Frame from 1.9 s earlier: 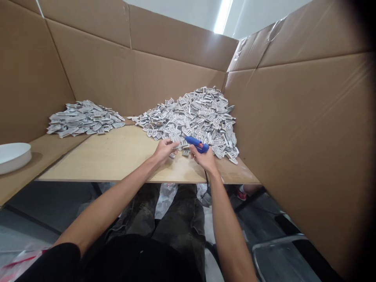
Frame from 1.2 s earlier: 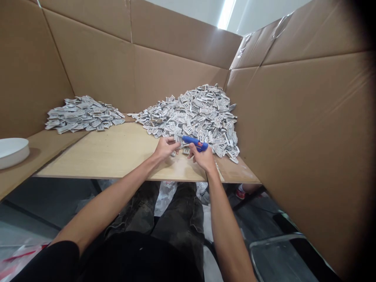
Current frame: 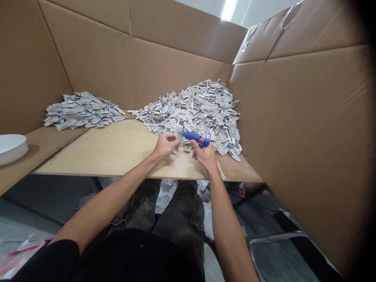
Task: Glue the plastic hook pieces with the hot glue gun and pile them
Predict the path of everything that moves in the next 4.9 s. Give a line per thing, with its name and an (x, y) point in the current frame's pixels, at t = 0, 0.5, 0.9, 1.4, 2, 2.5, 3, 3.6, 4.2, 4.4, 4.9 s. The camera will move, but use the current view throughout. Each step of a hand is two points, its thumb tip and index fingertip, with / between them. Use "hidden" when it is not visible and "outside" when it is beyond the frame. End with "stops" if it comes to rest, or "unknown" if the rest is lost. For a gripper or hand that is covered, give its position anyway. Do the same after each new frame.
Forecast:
blue hot glue gun: (196, 139) (197, 138) (197, 138) (182, 142) (209, 135) (206, 136) (204, 138) (200, 139) stops
left hand: (182, 141)/(180, 143) (182, 140)/(180, 143) (182, 139)/(179, 143) (182, 136)/(173, 142) (182, 137)/(177, 140) stops
right hand: (190, 139)/(195, 153) (191, 138)/(194, 155) (191, 137)/(194, 155) (180, 144)/(184, 146) (204, 129)/(199, 142) (208, 131)/(204, 151) (207, 134)/(204, 154) (204, 135)/(201, 156) (202, 137)/(193, 150) (201, 137)/(200, 151) (190, 143)/(194, 151)

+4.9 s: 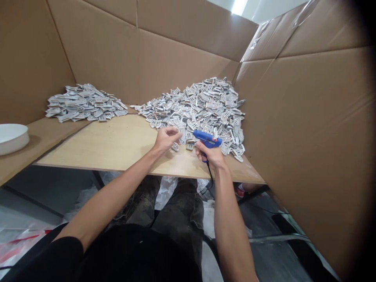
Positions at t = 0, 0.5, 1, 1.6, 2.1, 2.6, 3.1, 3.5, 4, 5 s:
blue hot glue gun: (207, 139) (210, 138) (210, 140) (206, 139) (208, 139) (217, 139) (211, 138) (210, 137) (183, 137) (183, 140)
small plastic hook piece: (181, 133) (181, 134) (182, 134) (182, 136) (183, 137) (182, 137) (178, 134) (154, 140) hidden hidden
left hand: (186, 134)/(179, 135) (185, 134)/(178, 136) (187, 134)/(179, 135) (186, 137)/(180, 138) (185, 138)/(180, 138) (185, 138)/(180, 138) (180, 134)/(177, 135) (152, 138)/(149, 139) (191, 161)/(191, 156) (192, 155)/(188, 158)
right hand: (195, 141)/(197, 149) (192, 141)/(205, 148) (192, 144)/(204, 151) (191, 145)/(202, 150) (193, 144)/(204, 150) (204, 141)/(214, 150) (198, 142)/(203, 146) (194, 138)/(202, 144) (174, 150)/(181, 143) (229, 140)/(233, 140)

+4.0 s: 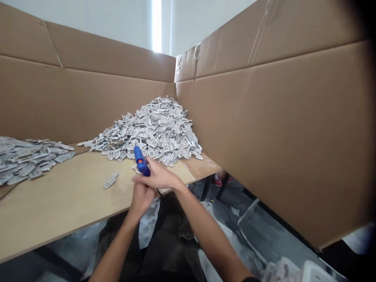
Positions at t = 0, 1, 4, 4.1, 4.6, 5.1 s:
right hand: (134, 178)/(141, 167) (187, 146)/(191, 145) (196, 145)/(196, 144) (195, 145)/(196, 144) (193, 150)/(195, 146) (191, 146)/(195, 142)

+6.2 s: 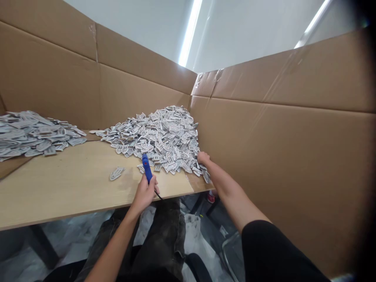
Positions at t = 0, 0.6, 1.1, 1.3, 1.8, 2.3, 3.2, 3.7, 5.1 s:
blue hot glue gun: (146, 165) (146, 166) (147, 165) (146, 166) (148, 166) (149, 166) (155, 164) (151, 164) (150, 170)
long translucent glue stick: hidden hidden hidden (211, 156) (216, 155) (208, 163) (193, 175) (193, 193) (207, 189)
left hand: (157, 174)/(155, 179) (157, 174)/(154, 178) (158, 175)/(156, 179) (158, 176)/(155, 177) (158, 175)/(157, 176) (158, 174)/(158, 177) (162, 180)/(161, 181) (154, 177)/(154, 176) (155, 176)/(159, 176)

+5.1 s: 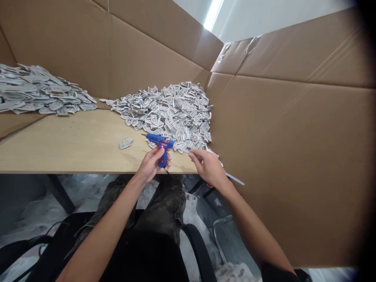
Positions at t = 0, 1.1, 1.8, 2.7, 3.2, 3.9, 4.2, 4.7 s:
blue hot glue gun: (160, 143) (164, 147) (164, 148) (166, 149) (165, 147) (161, 145) (161, 144) (174, 145)
long translucent glue stick: (217, 169) (212, 169) (211, 166) (224, 160) (219, 164) (203, 159) (207, 174) (210, 185)
left hand: (166, 148)/(169, 151) (168, 152)/(172, 157) (169, 153)/(172, 158) (170, 154)/(173, 159) (170, 153)/(172, 158) (165, 150)/(169, 154) (163, 151)/(165, 152) (165, 155)/(165, 157)
right hand: (190, 154)/(185, 155) (187, 154)/(187, 163) (183, 154)/(182, 160) (186, 155)/(186, 160) (184, 154)/(183, 158) (183, 158)/(188, 173) (162, 152)/(162, 151) (166, 147)/(163, 151)

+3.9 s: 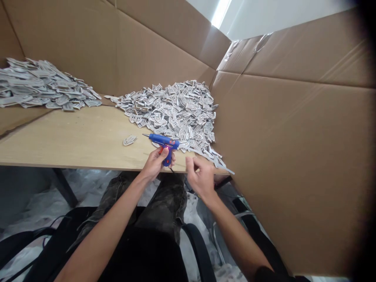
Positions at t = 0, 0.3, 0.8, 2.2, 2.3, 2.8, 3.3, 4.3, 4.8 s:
blue hot glue gun: (165, 143) (165, 142) (178, 143) (164, 146) stops
long translucent glue stick: (207, 158) (211, 174) (213, 185) (204, 155) (204, 155) (203, 157) (203, 158) stops
left hand: (169, 148)/(172, 153) (167, 149)/(168, 150) (169, 153)/(169, 155) (147, 143)/(143, 142) (148, 146)/(145, 143) (148, 146)/(146, 144) (148, 145)/(141, 143) (150, 145)/(148, 146) (150, 145)/(147, 146)
right hand: (187, 156)/(192, 172) (165, 150)/(166, 149) (170, 145)/(166, 149) (164, 144)/(159, 157) (164, 145)/(159, 157) (164, 145)/(160, 157) (166, 145)/(161, 157) stops

